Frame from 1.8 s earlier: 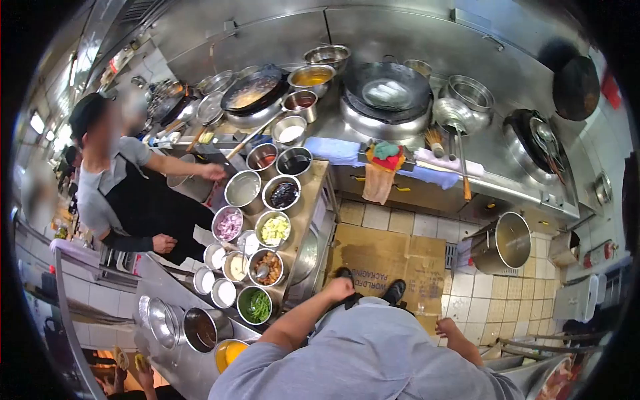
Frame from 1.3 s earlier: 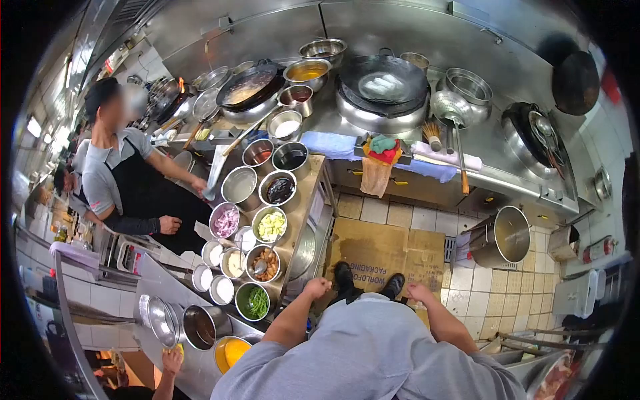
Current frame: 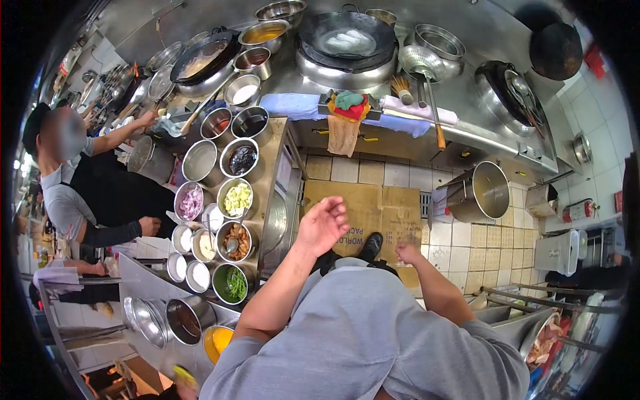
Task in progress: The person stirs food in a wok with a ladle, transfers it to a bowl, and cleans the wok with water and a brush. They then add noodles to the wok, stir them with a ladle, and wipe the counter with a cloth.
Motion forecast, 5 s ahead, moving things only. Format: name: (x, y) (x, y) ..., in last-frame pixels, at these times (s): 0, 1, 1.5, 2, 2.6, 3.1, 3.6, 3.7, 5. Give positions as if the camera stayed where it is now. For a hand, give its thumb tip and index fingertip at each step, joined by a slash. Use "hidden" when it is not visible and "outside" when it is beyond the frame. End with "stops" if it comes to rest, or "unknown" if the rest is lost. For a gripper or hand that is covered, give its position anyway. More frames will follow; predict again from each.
left hand: (326, 200)/(340, 202) (350, 222)/(357, 223) (346, 226)/(353, 231) (341, 230)/(343, 223) (336, 211)/(339, 209) (324, 259)/(328, 252) (301, 264)/(301, 261) (305, 260)/(306, 257) (309, 259)/(310, 257)

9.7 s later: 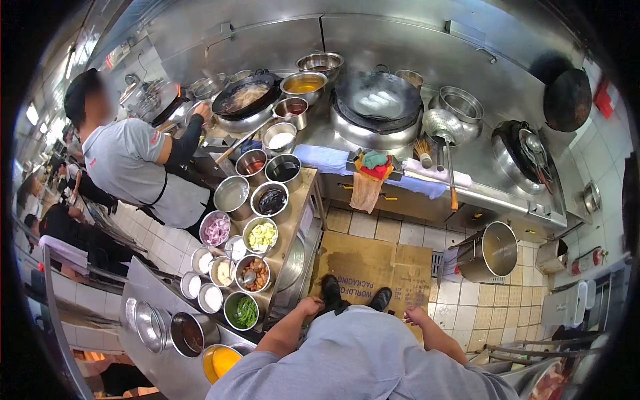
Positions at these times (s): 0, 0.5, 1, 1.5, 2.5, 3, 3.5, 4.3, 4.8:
left hand: (322, 306)/(321, 303) (317, 306)/(317, 302) (322, 306)/(322, 303) (320, 305)/(320, 302) (316, 306)/(318, 303) (318, 304)/(319, 302) (317, 305)/(318, 304) (361, 255)/(360, 254) (324, 285)/(322, 284)
right hand: (405, 311)/(404, 313) (405, 310)/(404, 311) (406, 311)/(405, 312) (407, 311)/(405, 314) (406, 314)/(404, 318) (405, 312)/(403, 317) (402, 313)/(400, 318) (438, 296)/(436, 297) (457, 229)/(443, 232)

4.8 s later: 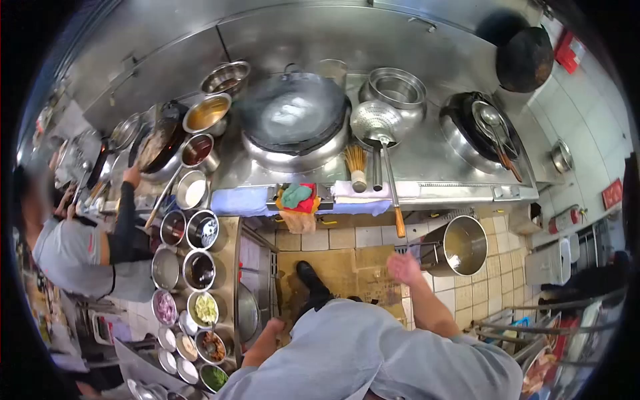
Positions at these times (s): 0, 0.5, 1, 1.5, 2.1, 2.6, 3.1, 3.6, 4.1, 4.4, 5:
steel ladle with wooden handle: (391, 182) (387, 132) (352, 110) (326, 116) (319, 123) (322, 117) (315, 140) (332, 130) (323, 119) (314, 128) (334, 120)
left hand: (284, 326)/(283, 324) (283, 254)/(285, 254) (282, 276)/(283, 273) (298, 259)/(298, 257) (285, 260)/(284, 258) (290, 279)/(290, 276) (285, 265)/(286, 264) (285, 269)/(287, 266) (288, 268)/(290, 266) (287, 266)/(288, 262) (288, 275)/(290, 278)
right hand: (409, 249)/(394, 255) (379, 140)/(381, 144) (359, 129)/(360, 126) (336, 127)/(335, 127) (327, 135)/(325, 132) (328, 131)/(328, 125) (327, 154)/(328, 146) (342, 144)/(339, 142) (331, 131)/(328, 130) (325, 140)/(322, 138) (340, 132)/(341, 136)

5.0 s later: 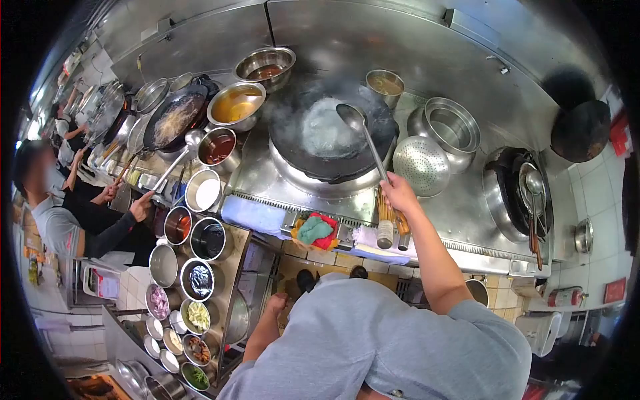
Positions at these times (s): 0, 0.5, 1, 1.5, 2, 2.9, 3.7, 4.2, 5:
steel ladle with wooden handle: (378, 161) (347, 160) (357, 153) (352, 169) (348, 165) (353, 171) (364, 172) (345, 171) (430, 134)
left hand: (287, 297)/(289, 298) (289, 287)/(291, 283) (283, 297)/(284, 295) (287, 290)/(288, 287) (283, 298)/(285, 295) (284, 295)/(286, 291) (282, 287)/(284, 284) (281, 299)/(284, 297) (280, 287)/(283, 284)
right hand: (383, 182)/(382, 186) (353, 175)/(352, 178) (359, 173)/(361, 173) (352, 194)/(350, 189) (351, 188)/(350, 185) (371, 189)/(359, 189) (379, 196)/(374, 194) (356, 189)/(351, 187) (414, 145)/(416, 144)

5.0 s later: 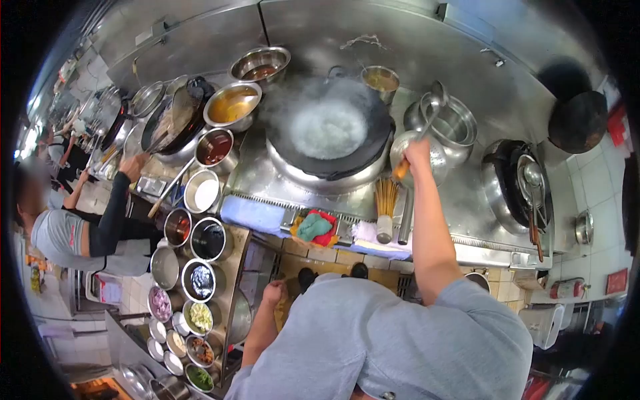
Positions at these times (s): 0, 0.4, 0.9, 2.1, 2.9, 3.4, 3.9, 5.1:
steel ladle with wooden handle: (426, 128) (425, 156) (361, 153) (422, 210) (416, 229) stops
left hand: (282, 285)/(285, 283) (283, 300)/(283, 302) (290, 271)/(292, 266) (273, 303)/(272, 302) (305, 337)/(306, 333) (282, 344)/(282, 340) (280, 364)/(281, 360) (280, 363)/(280, 359)
right hand: (411, 139)/(413, 139) (427, 183)/(425, 176) (366, 166)/(366, 167) (415, 243)/(424, 223) (375, 366)/(374, 370) (392, 346)/(388, 346) (362, 374)/(359, 377) (375, 374)/(373, 372)

